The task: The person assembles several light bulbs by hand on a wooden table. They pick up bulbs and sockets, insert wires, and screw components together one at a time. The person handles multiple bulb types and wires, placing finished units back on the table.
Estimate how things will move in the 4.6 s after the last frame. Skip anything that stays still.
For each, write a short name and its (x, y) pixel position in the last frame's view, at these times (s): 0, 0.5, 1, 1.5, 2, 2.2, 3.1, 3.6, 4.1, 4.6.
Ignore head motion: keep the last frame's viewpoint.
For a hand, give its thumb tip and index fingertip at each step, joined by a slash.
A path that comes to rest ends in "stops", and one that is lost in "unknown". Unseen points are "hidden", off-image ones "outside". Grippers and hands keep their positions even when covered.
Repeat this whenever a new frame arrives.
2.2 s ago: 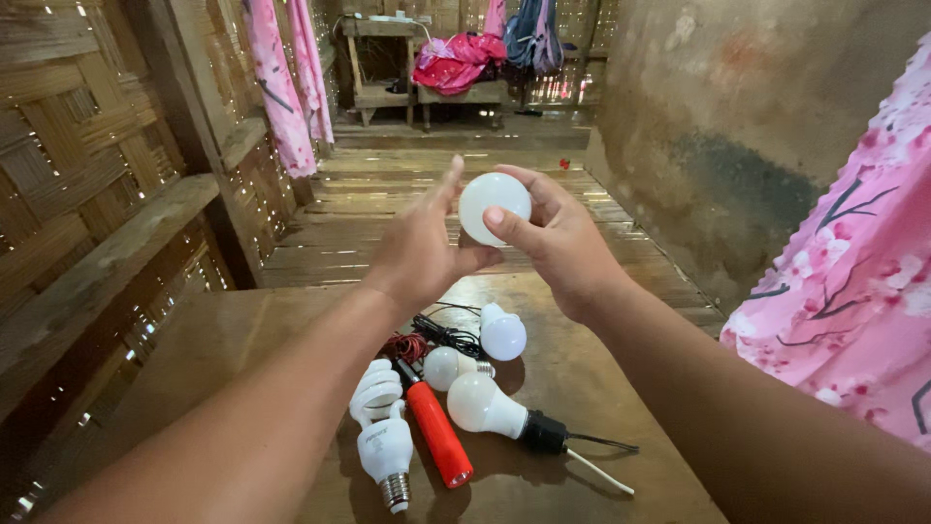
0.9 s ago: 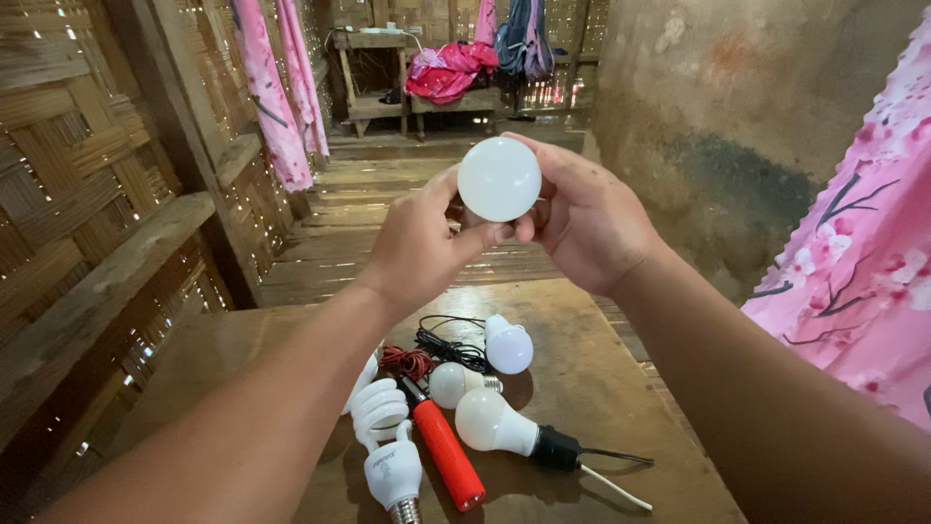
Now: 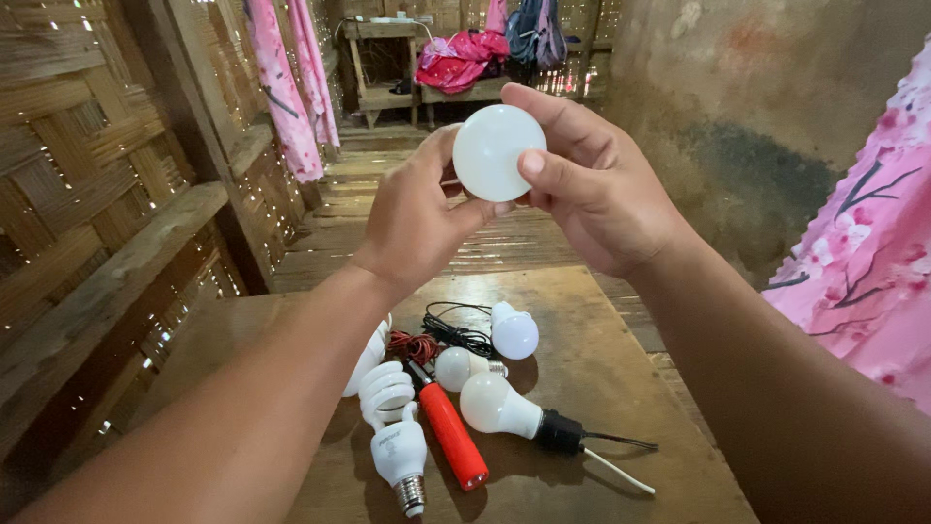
large white LED bulb with cream neck: (499, 153) (494, 142) (490, 143) (499, 159) (500, 167) (486, 186) (451, 244) (460, 242) (448, 272) (458, 290)
left hand: (510, 203)/(485, 132) (497, 190)/(474, 110) (500, 182)/(474, 105) (496, 211)/(475, 120) (493, 220)/(476, 126) (490, 234)/(470, 143) (427, 206)/(434, 244) (419, 209)/(431, 244) (427, 222)/(448, 253) (445, 245)/(444, 283)
right hand: (528, 157)/(510, 93) (523, 159)/(505, 74) (520, 165)/(497, 76) (569, 124)/(526, 107) (569, 139)/(521, 118) (531, 151)/(502, 149) (460, 205)/(451, 217) (452, 249)/(466, 199) (431, 321)/(446, 243) (452, 326)/(462, 303)

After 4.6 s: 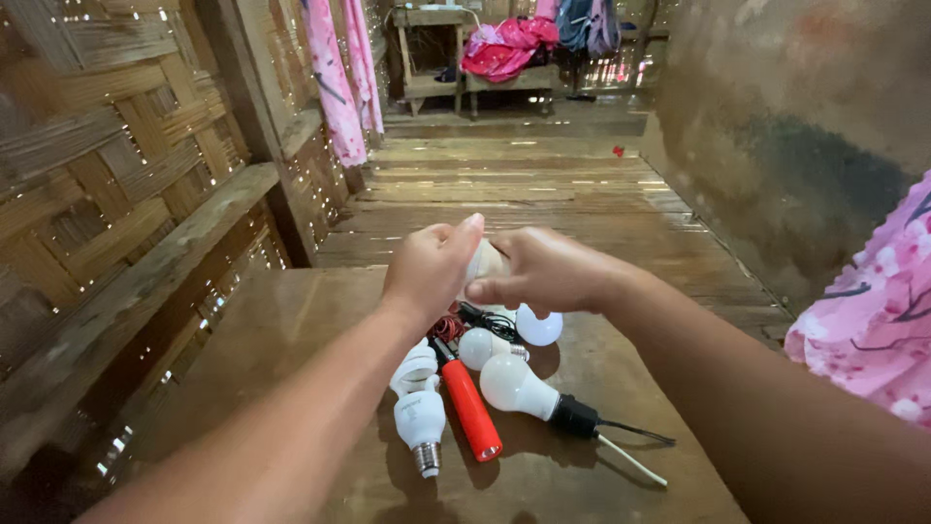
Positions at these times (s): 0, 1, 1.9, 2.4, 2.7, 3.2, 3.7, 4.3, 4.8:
large white LED bulb with cream neck: (482, 263) (400, 297) (343, 428) (350, 428) (346, 425) (349, 425) (355, 429) stops
small white LED bulb: (484, 348) (484, 348) (484, 348) (484, 348) (484, 348) (484, 348) (482, 343) (440, 268) (466, 280)
left hand: (472, 222)/(470, 258) (417, 288)/(422, 291) (360, 413)/(344, 415) (371, 406)/(355, 401) (371, 392)/(363, 394) (369, 368)/(345, 384) (343, 319)/(323, 354) (401, 245)/(429, 275) (438, 249)/(455, 305)
right hand: (474, 298)/(486, 278) (413, 236)/(419, 250) (383, 342)/(394, 327) (379, 363)/(389, 343) (383, 364)/(393, 343) (476, 346)/(463, 317) (469, 365)/(462, 325) (439, 247)/(436, 235) (442, 236)/(451, 246)

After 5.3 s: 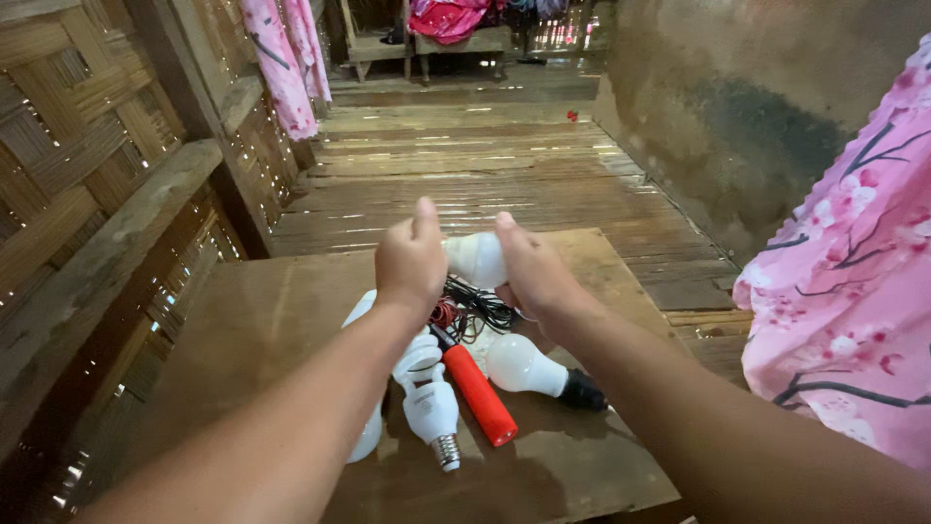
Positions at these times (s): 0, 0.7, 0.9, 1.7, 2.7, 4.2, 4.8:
small white LED bulb: (476, 259) (488, 250) (487, 270) (503, 259) (501, 262) (491, 263) (513, 252)
left hand: (424, 201)/(439, 242) (486, 217)/(499, 239) (468, 220)/(495, 263) (530, 249)/(506, 267) (474, 226)/(470, 258) (466, 216)/(507, 250) (511, 219)/(502, 248)
right hand: (503, 211)/(487, 260) (504, 227)/(511, 225) (487, 235)/(489, 235) (515, 205)/(518, 245) (512, 222)/(489, 240) (504, 230)/(507, 227) (521, 200)/(518, 240)

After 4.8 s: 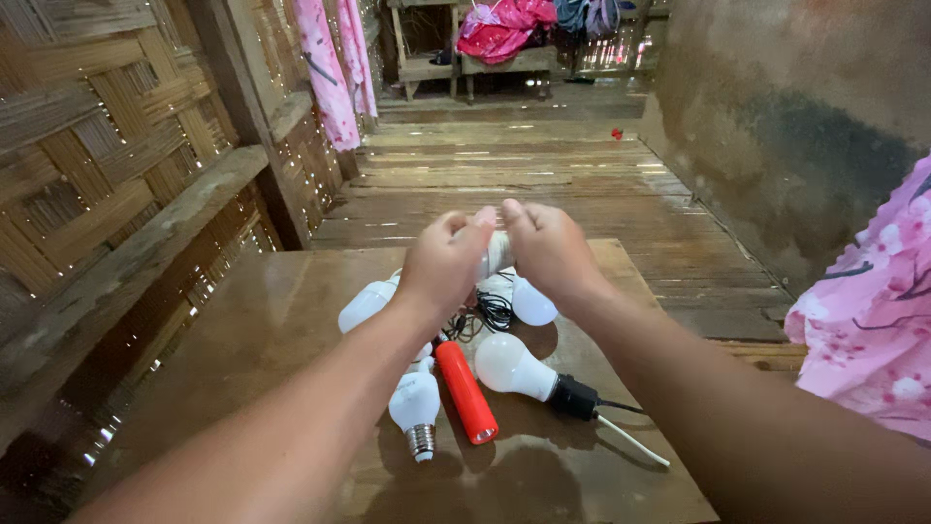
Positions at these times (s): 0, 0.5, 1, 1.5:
left hand: (492, 215)/(488, 245) (488, 219)/(487, 240) (482, 205)/(484, 218) (460, 201)/(460, 235)
right hand: (505, 197)/(505, 238) (509, 210)/(510, 247) (528, 197)/(500, 228) (484, 270)/(500, 219)

